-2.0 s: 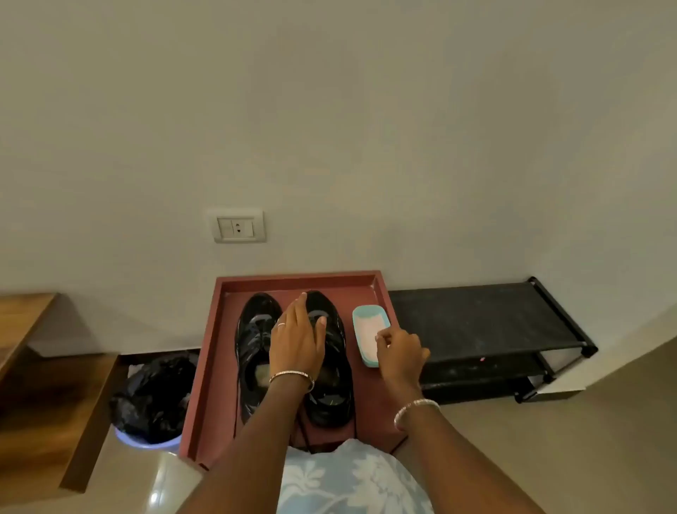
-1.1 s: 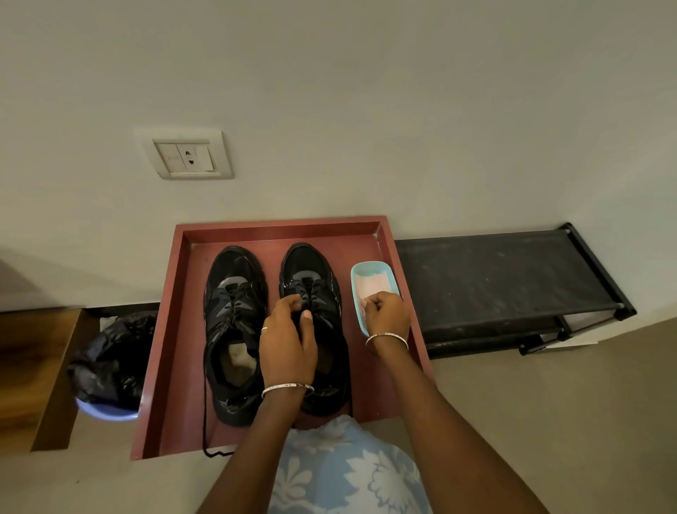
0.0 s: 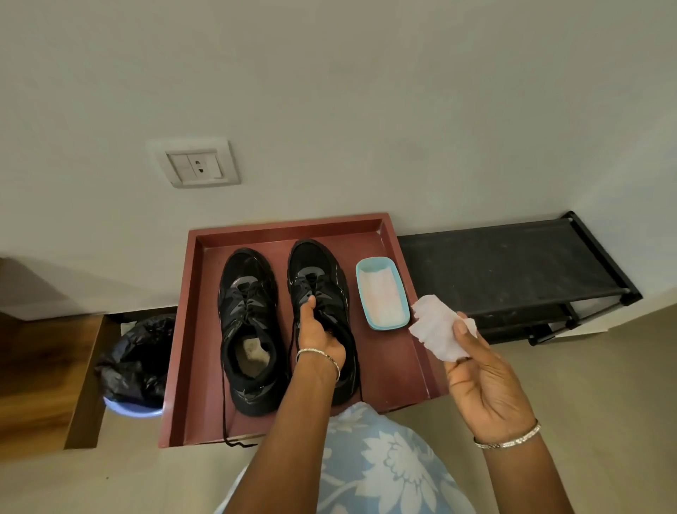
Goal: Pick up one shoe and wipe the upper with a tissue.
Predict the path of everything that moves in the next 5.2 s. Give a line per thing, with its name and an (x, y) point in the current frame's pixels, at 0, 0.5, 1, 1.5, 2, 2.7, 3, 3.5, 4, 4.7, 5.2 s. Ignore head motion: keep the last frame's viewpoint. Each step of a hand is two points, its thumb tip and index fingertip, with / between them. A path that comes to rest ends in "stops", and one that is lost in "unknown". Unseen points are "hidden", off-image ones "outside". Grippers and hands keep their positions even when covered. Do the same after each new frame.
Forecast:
black sneaker: (323, 309) (318, 282) (292, 426) hidden hidden hidden hidden hidden hidden outside outside
white tissue: (439, 327) (480, 384) hidden hidden hidden hidden hidden hidden hidden hidden hidden
left hand: (320, 293)/(336, 293) (297, 330)/(326, 306) unknown
right hand: (458, 329)/(452, 310) (530, 402)/(494, 355) unknown

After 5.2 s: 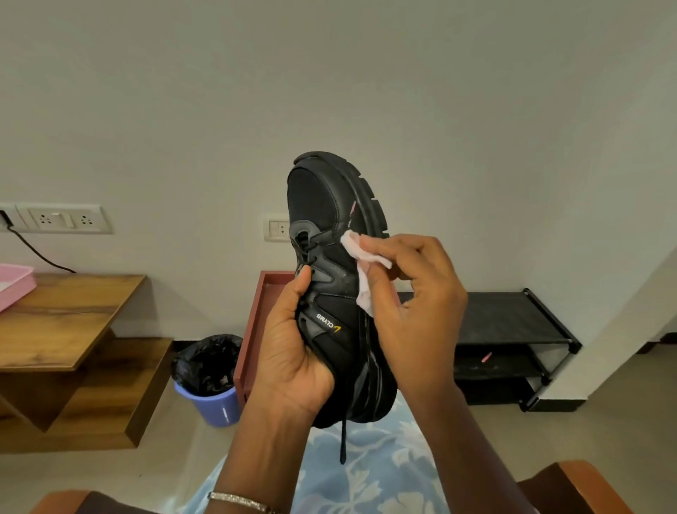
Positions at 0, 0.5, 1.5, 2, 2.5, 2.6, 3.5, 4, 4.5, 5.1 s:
black sneaker: (338, 284) (331, 285) (321, 284) (320, 285) (329, 278) (334, 276) (331, 280) (323, 283) (317, 286) (310, 289)
white tissue: (361, 260) (360, 299) (338, 355) (326, 358) (328, 335) (332, 304) (342, 311) (329, 334) (331, 339) (347, 358)
left hand: (320, 268)/(350, 257) (312, 269)/(345, 259) (303, 270)/(339, 265) (305, 269)/(335, 263) (294, 266)/(348, 264) (297, 269)/(353, 267) (301, 271)/(353, 268) (315, 279)/(346, 280) (301, 277)/(336, 272) (290, 274)/(317, 261)
right hand: (373, 263)/(370, 242) (373, 296)/(366, 279) (345, 348)/(338, 322) (334, 355)/(321, 334) (335, 321)/(330, 308) (339, 305)/(333, 290) (348, 319)/(337, 299) (341, 337)/(329, 319) (342, 347)/(333, 326) (356, 360)/(348, 348)

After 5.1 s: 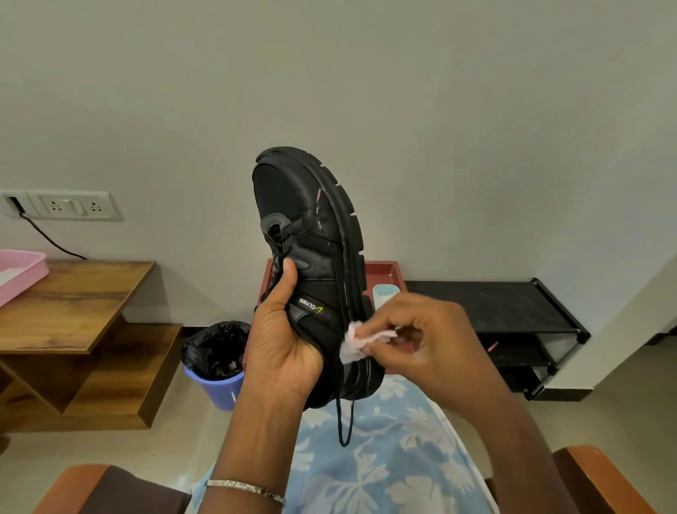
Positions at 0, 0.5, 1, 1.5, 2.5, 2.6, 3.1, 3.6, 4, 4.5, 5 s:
black sneaker: (319, 273) (317, 275) (336, 280) (345, 285) (344, 270) (343, 273) (339, 278) (336, 282) (336, 285) (338, 283) (340, 279)
white tissue: (357, 342) (359, 337) (366, 283) (367, 270) (376, 277) (371, 289) (359, 309) (356, 289) (359, 303) (364, 296) (367, 311)
left hand: (300, 258)/(327, 246) (300, 260)/(320, 245) (323, 264)/(353, 255) (325, 262)/(365, 261) (338, 267)/(358, 265) (337, 269)/(359, 267) (328, 270)/(357, 269) (321, 268)/(355, 268) (317, 266)/(354, 262) (321, 265)/(360, 263) (322, 263)/(360, 260)
right hand: (366, 344)/(357, 332) (368, 336)/(356, 329) (372, 297)/(368, 289) (375, 276)/(377, 268) (369, 271)/(388, 272) (365, 290)/(381, 290) (353, 307)/(366, 302) (361, 298)/(364, 286) (370, 299)/(369, 286) (373, 298)/(373, 287) (362, 304)/(377, 302)

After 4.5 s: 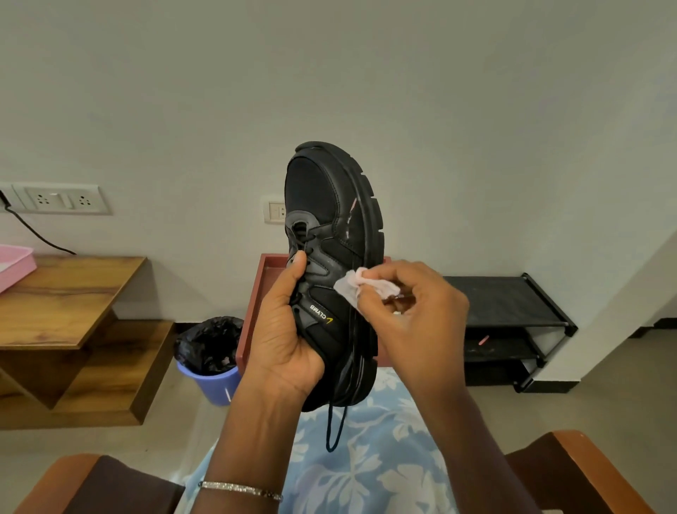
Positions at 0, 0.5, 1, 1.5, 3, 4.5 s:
white tissue: (357, 285) (360, 301) (361, 302) (361, 284) (359, 285) (368, 338)
right hand: (366, 288)/(366, 277) (355, 294)/(370, 291) (354, 302)/(368, 301) (349, 290)/(365, 287) (366, 282)/(359, 273) (378, 331)/(372, 323)

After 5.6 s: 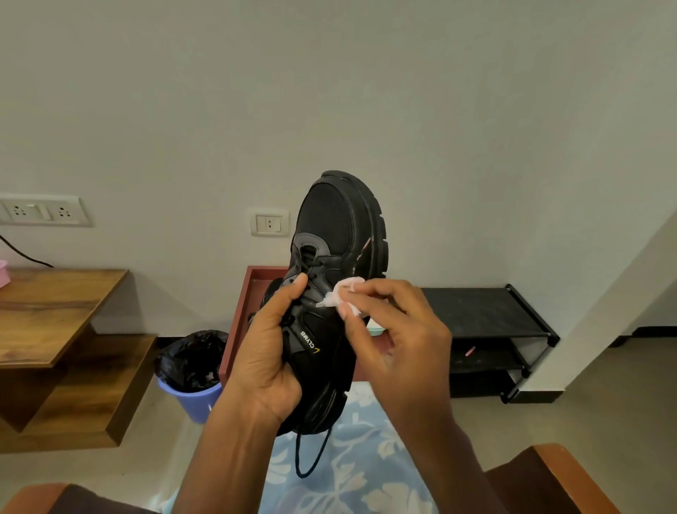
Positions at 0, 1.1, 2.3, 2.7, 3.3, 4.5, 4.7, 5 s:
black sneaker: (327, 297) (335, 285) (335, 302) (341, 306) (338, 306) (318, 297) (316, 293) (308, 297)
white tissue: (342, 295) (363, 270) (360, 294) (380, 248) (375, 249) (339, 290) (355, 280) (357, 277)
left hand: (314, 278)/(342, 280) (325, 280)/(343, 283) (310, 283)/(342, 287) (313, 286)/(343, 289) (312, 288)/(341, 291) (318, 292)/(338, 293) (320, 292)/(338, 288) (326, 298)/(332, 288)
right hand: (349, 309)/(349, 288) (379, 276)/(376, 263) (379, 306)/(380, 292) (398, 257)/(395, 243) (393, 255)/(388, 238) (362, 299)/(357, 284) (380, 277)/(375, 263) (372, 287)/(366, 272)

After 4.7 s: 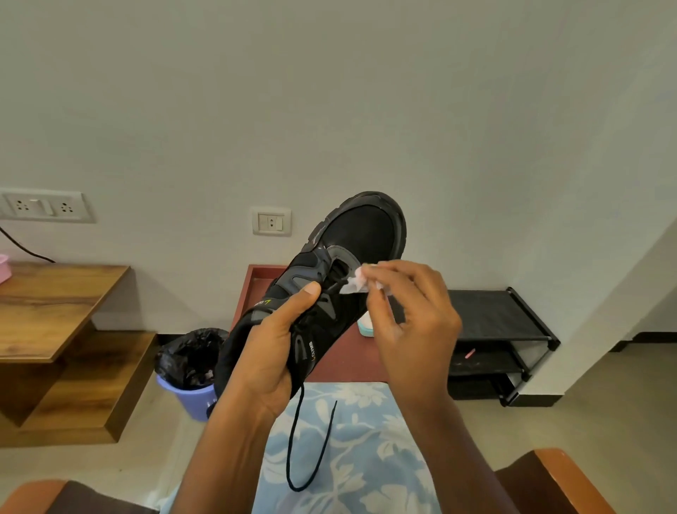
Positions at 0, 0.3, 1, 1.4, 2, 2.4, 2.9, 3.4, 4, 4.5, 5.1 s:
black sneaker: (318, 294) (311, 297) (285, 302) (281, 307) (280, 310) (282, 310) (283, 311) (283, 312) (292, 312) (321, 311) (321, 316)
white tissue: (358, 281) (360, 278) (377, 258) (375, 268) (354, 289) (372, 274) (379, 279) (383, 284) (368, 299) (372, 299) (361, 313)
left hand: (323, 293)/(340, 289) (328, 299)/(335, 289) (334, 305)/(325, 293) (333, 307)/(323, 297) (335, 310)/(325, 301) (335, 310)/(323, 293) (335, 312)/(327, 292) (336, 314)/(327, 296) (330, 314)/(324, 300) (319, 309)/(336, 308) (307, 299)/(331, 301)
right hand: (383, 278)/(378, 265) (375, 288)/(369, 274) (391, 265)/(376, 251) (387, 271)/(373, 259) (363, 295)/(353, 281) (382, 281)/(370, 267) (396, 281)/(384, 267) (393, 282)/(380, 268) (386, 301)/(379, 282) (388, 306)/(383, 288) (374, 316)/(372, 301)

